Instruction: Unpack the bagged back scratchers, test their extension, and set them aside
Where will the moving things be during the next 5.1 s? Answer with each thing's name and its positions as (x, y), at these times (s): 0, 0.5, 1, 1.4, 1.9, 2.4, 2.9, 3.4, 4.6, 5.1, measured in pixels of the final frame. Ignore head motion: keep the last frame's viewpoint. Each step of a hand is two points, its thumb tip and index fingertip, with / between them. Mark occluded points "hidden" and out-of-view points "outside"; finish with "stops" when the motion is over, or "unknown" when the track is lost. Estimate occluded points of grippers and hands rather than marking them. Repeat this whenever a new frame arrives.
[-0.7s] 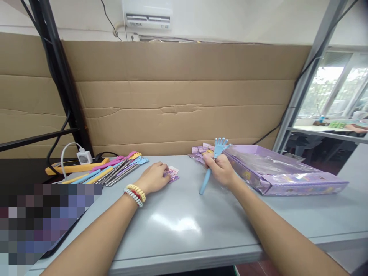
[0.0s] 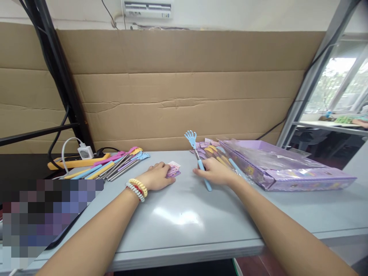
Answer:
blue telescopic back scratcher: (199, 160) (199, 166) (197, 170) (196, 173) stops
blue telescopic back scratcher: (232, 163) (232, 163) (232, 163) (232, 163) (232, 163) (232, 163) hidden hidden (203, 153) (193, 156)
clear plastic bag with pink label: (232, 163) (232, 163) (232, 163) (232, 163) (232, 163) (232, 163) hidden hidden (197, 151) (188, 156)
left hand: (175, 179)/(171, 172) (176, 179)/(171, 173) (174, 176)/(170, 173) (174, 177)/(170, 173) (174, 177)/(170, 173) (174, 177)/(170, 174) (174, 177)/(171, 173) (174, 177)/(171, 173) (177, 173)/(173, 166) (172, 159)/(165, 140)
right hand: (195, 170)/(206, 174) (197, 171)/(205, 175) (194, 172)/(194, 171) (194, 174)/(194, 174) (193, 175)/(193, 174) (198, 165)/(197, 164) (217, 156)/(224, 158) (218, 156)/(226, 157) (210, 157)/(199, 149) (201, 160)/(189, 154)

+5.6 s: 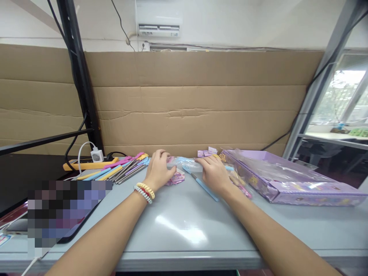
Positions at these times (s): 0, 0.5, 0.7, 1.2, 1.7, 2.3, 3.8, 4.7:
blue telescopic back scratcher: (198, 164) (198, 165) (196, 167) (194, 166) (193, 162) (188, 158) (186, 159) (189, 162)
clear plastic bag with pink label: (191, 165) (192, 166) (190, 168) (188, 169) (188, 164) (187, 163) (184, 161) (186, 165)
left hand: (174, 165)/(172, 157) (176, 168)/(177, 164) (177, 170)/(178, 162) (178, 170)/(178, 164) (178, 166)/(177, 162) (174, 162)/(173, 158) (169, 160)/(169, 154) (173, 171)/(177, 157)
right hand: (206, 168)/(195, 163) (205, 168)/(194, 165) (203, 168)/(193, 166) (199, 168)/(192, 167) (200, 164)/(199, 162) (201, 164)/(206, 155) (210, 156)/(212, 167) (213, 154)/(214, 163)

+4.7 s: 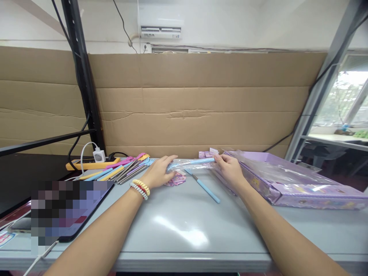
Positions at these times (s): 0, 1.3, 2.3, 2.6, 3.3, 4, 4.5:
blue telescopic back scratcher: (190, 163) (187, 168) (185, 168) stops
clear plastic bag with pink label: (187, 166) (185, 171) (183, 171) stops
left hand: (175, 172)/(178, 158) (177, 164)/(167, 174) (177, 165)/(166, 175) (177, 165)/(167, 176) (180, 168)/(169, 177) (179, 167)/(168, 177) (177, 166)/(167, 177)
right hand: (214, 155)/(215, 164) (210, 158)/(211, 165) (208, 160)/(214, 169) (207, 161)/(214, 170) (206, 162)/(214, 171) (206, 162)/(214, 171) (207, 164)/(207, 172)

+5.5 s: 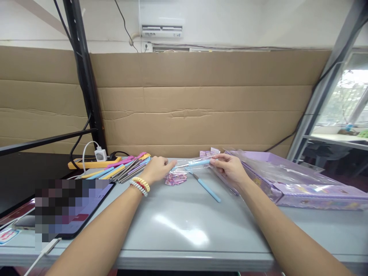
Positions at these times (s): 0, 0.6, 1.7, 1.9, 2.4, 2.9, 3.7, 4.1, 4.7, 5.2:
blue telescopic back scratcher: (189, 164) (198, 159) (211, 164) (216, 160) (218, 157) (217, 167) (195, 166) (191, 170) (188, 169) (188, 172)
clear plastic bag with pink label: (185, 166) (178, 160) (169, 158) (167, 165) (175, 175) (185, 179) stops
left hand: (176, 161)/(164, 171) (161, 154)/(154, 167) (147, 152)/(144, 162) (154, 157)/(150, 166) (173, 172)/(167, 174) (179, 164)/(177, 169) (184, 169)/(185, 172) (182, 171)/(182, 168) (185, 169)/(180, 172) (191, 176)/(187, 178)
right hand: (211, 161)/(212, 159) (219, 156)/(221, 157) (220, 170)/(221, 174) (220, 166)/(223, 171) (212, 163)/(216, 168) (212, 162)/(200, 169) (215, 156)/(205, 160) (206, 170)/(206, 172) (197, 171)/(197, 172) (195, 176)/(193, 177)

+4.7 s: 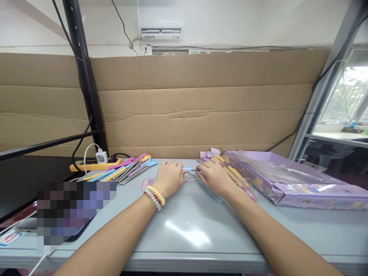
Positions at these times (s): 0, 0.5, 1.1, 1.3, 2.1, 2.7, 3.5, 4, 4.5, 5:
blue telescopic back scratcher: (189, 170) (188, 173) (188, 175) (189, 176) (173, 164) (171, 158) (181, 154) (192, 152) stops
left hand: (185, 170)/(181, 173) (191, 177)/(188, 178) (189, 178)/(185, 181) (188, 178)/(184, 182) (144, 151)/(140, 161) (122, 146)/(123, 154) (121, 147)/(122, 155) (116, 147)/(118, 155) (108, 147)/(113, 152) (109, 147)/(114, 152)
right hand: (197, 172)/(197, 173) (196, 176)/(193, 178) (193, 178)/(194, 183) (192, 177)/(194, 184) (211, 171)/(216, 179) (222, 160)/(227, 162) (253, 146)/(259, 149) (278, 146)/(285, 147) (282, 148)/(283, 148) (277, 150)/(280, 147)

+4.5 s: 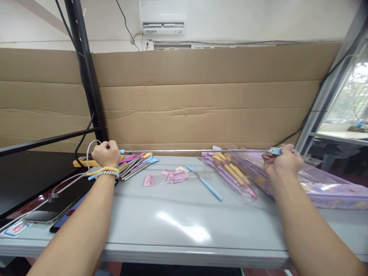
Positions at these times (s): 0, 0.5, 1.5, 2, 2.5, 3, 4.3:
blue telescopic back scratcher: (194, 151) (194, 150) (191, 151) (194, 159) (198, 160) (212, 163) (197, 159)
left hand: (110, 143)/(115, 148) (111, 143)/(115, 148) (149, 147)/(149, 156) (175, 156)/(168, 172) (183, 165)/(176, 174) (192, 171)/(186, 175) (181, 165)/(172, 173)
right hand: (285, 146)/(287, 147) (280, 148)/(284, 145) (240, 139)/(237, 143) (224, 146)/(223, 148) (224, 148)/(224, 150) (219, 148)/(211, 160) (240, 142)/(232, 154)

